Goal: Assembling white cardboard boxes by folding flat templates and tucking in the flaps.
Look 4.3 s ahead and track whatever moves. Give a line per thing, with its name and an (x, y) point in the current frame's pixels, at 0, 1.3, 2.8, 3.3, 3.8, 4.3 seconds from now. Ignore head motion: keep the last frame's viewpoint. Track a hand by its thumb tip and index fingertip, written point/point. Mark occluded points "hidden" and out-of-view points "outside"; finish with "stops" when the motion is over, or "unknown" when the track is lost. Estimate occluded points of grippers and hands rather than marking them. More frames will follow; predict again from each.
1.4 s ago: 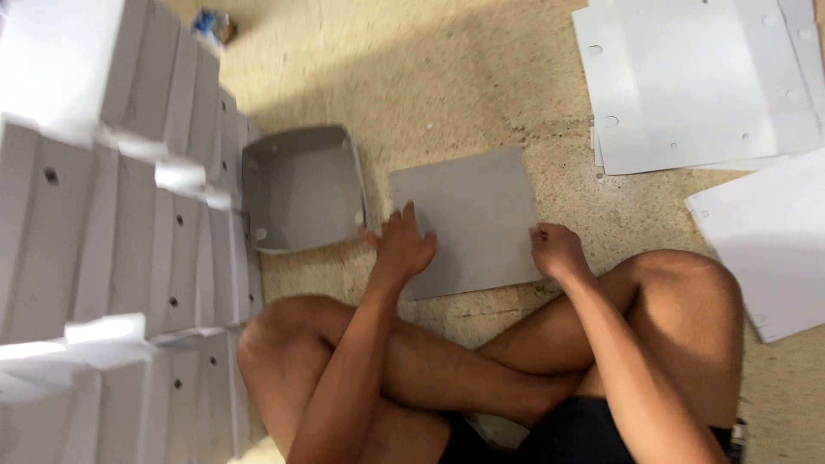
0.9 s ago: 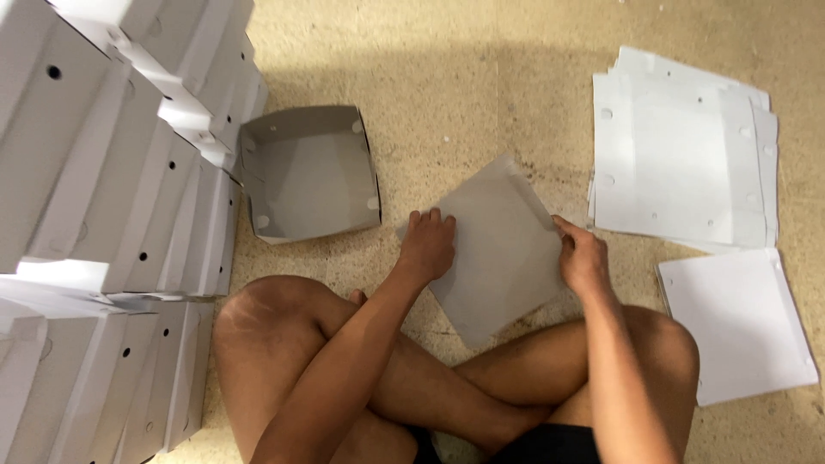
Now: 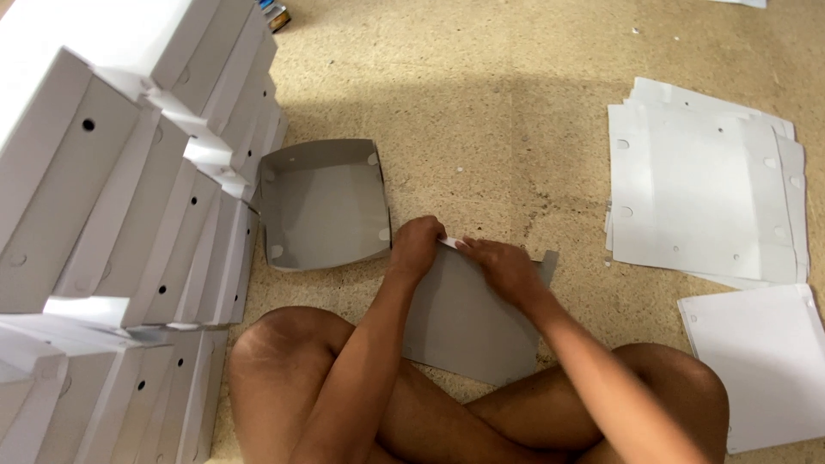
white cardboard box lid with grey inside: (472, 313) (504, 300) (479, 278) (480, 277) (476, 284) (487, 253)
left hand: (430, 234)/(441, 237) (547, 225)/(547, 222) (531, 237)/(532, 233) (531, 239)/(532, 233) (528, 252)/(532, 246) (503, 353)/(512, 309)
right hand: (480, 256)/(458, 250) (561, 247)/(553, 237) (546, 233)/(545, 234) (542, 241)/(543, 233) (545, 245)/(549, 239) (548, 247)/(563, 248)

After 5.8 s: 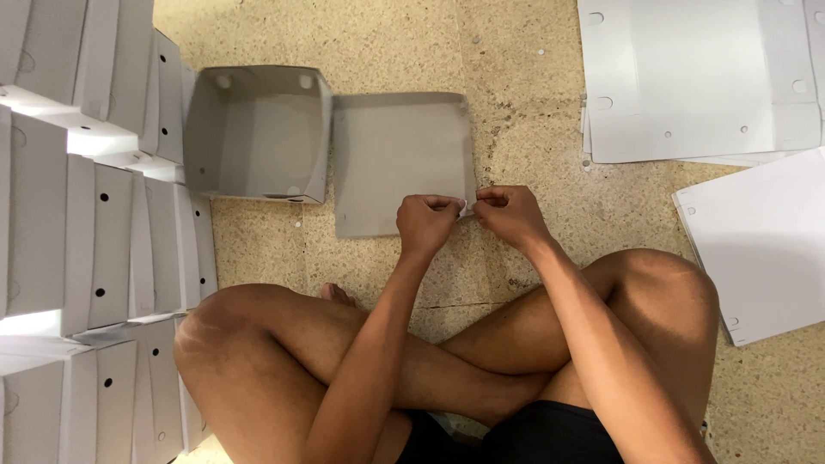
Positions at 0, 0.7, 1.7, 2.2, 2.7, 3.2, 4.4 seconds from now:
white cardboard box lid with grey inside: (402, 164) (394, 172) (393, 172) (437, 171) (427, 219) (403, 214) (397, 221)
left hand: (454, 206)/(457, 204) (458, 206)/(458, 204) (457, 212)/(462, 210) (418, 217)/(374, 221) (387, 198)/(366, 141) (441, 213)/(473, 147) (456, 177)/(456, 174)
right hand: (482, 208)/(475, 199) (466, 210)/(473, 189) (458, 216)/(467, 206) (459, 255)/(485, 283) (502, 187)/(501, 162) (493, 191)/(488, 175) (485, 187)/(486, 184)

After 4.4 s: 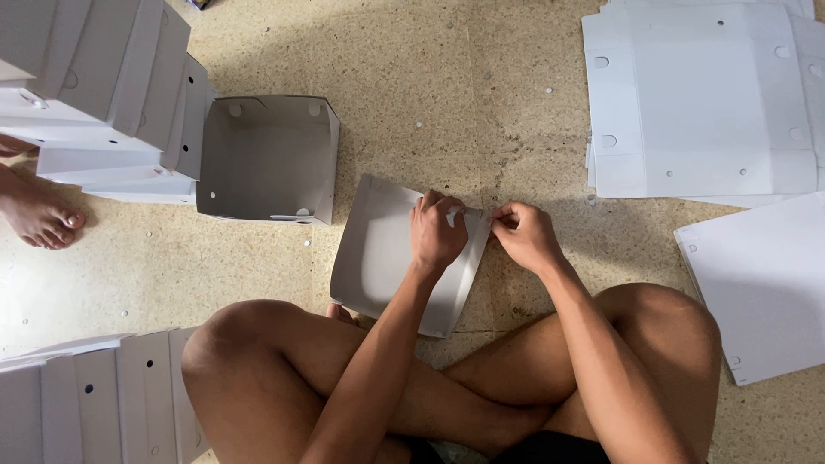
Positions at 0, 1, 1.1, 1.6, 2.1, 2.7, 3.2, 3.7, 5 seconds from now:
white cardboard box lid with grey inside: (405, 255) (414, 224) (418, 224) (422, 220) (411, 211) (411, 204) (412, 201) (408, 210) (444, 267)
left hand: (462, 215)/(462, 211) (478, 233)/(493, 204) (493, 250)/(497, 213) (470, 287)/(472, 276) (467, 277)/(463, 264) (470, 268)/(467, 252) (461, 266)/(464, 257) (468, 262)/(467, 261) (491, 204)/(498, 204)
right hand: (490, 225)/(492, 222) (494, 236)/(495, 231) (502, 239)/(505, 234) (482, 290)/(481, 283) (477, 271)/(475, 270) (472, 263)/(472, 278) (476, 262)/(478, 263) (467, 264)/(467, 264) (507, 223)/(503, 215)

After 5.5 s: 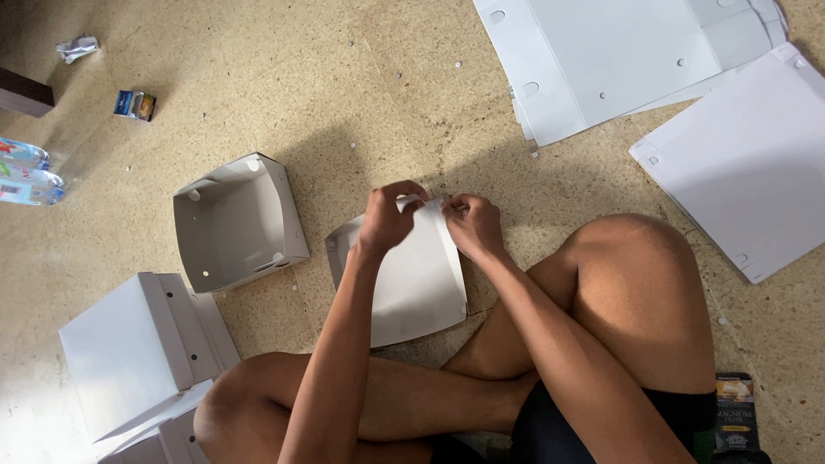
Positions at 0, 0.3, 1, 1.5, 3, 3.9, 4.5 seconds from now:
white cardboard box lid with grey inside: (402, 272) (395, 265) (395, 273) (395, 276) (403, 280) (424, 282) (441, 223)
deep cardboard box base with grey inside: (240, 223) (240, 223) (240, 223) (240, 223) (240, 223) (240, 223) (308, 239)
left hand: (421, 203)/(426, 200) (423, 199)/(409, 184) (431, 216)/(431, 212) (429, 217)/(431, 211) (443, 224)/(448, 221) (362, 246)/(362, 242) (371, 278)/(352, 277)
right hand: (445, 209)/(444, 210) (442, 208)/(440, 204) (440, 208)/(442, 210) (436, 212)/(436, 212) (443, 219)/(438, 217) (451, 229)/(448, 217) (510, 197)/(510, 184)

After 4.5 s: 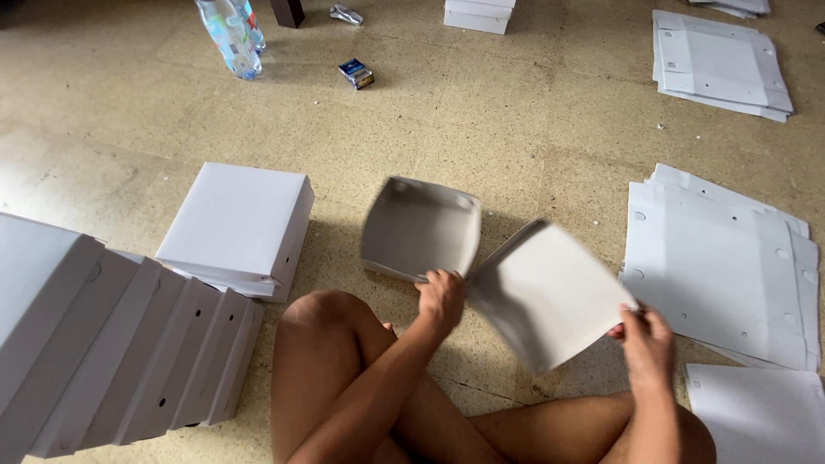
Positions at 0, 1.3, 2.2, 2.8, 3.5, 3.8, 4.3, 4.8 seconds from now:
white cardboard box lid with grey inside: (552, 294) (533, 243) (528, 246) (528, 233) (532, 232) (533, 230) stops
deep cardboard box base with grey inside: (420, 232) (515, 298) (507, 298) (505, 288) (504, 288) (505, 285) stops
left hand: (455, 293)/(440, 282) (495, 288)/(461, 241) (462, 269)/(471, 237) (470, 268)/(473, 238) (477, 268)/(481, 242) (479, 268)/(481, 242) (465, 257)/(475, 234) (471, 265)/(473, 241)
right hand: (625, 312)/(625, 304) (556, 304)/(563, 282) (547, 316)/(570, 286) (551, 301)/(577, 264) (545, 297)/(562, 262) (552, 293)/(567, 263) (541, 306)/(562, 268) (547, 292)/(573, 264)

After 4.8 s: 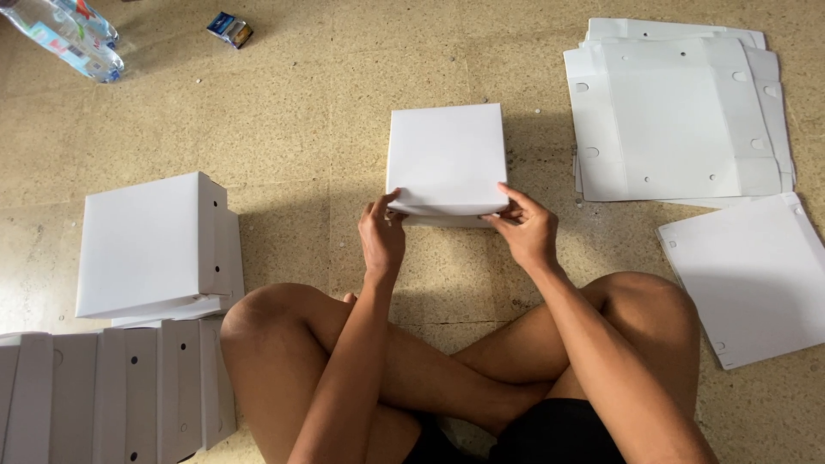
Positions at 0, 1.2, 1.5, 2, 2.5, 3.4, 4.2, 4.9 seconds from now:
white cardboard box lid with grey inside: (447, 156) (441, 147) (448, 146) (444, 144) (446, 149) (451, 172) (471, 253) (467, 250)
deep cardboard box base with grey inside: (447, 219) (496, 164) (500, 164) (498, 167) (503, 168) (444, 236) (463, 278) (479, 317)
left hand: (406, 215)/(397, 190) (457, 214)/(490, 183) (472, 210)/(489, 183) (464, 216)/(486, 183) (475, 215)/(493, 191) (384, 188)/(383, 204) (413, 181)/(397, 180) (426, 188)/(418, 208)
right hand: (487, 217)/(504, 179) (483, 215)/(494, 190) (489, 211)/(492, 190) (486, 215)/(487, 194) (485, 213)/(488, 192) (471, 216)/(492, 209) (497, 182)/(522, 161) (485, 171)/(485, 182)

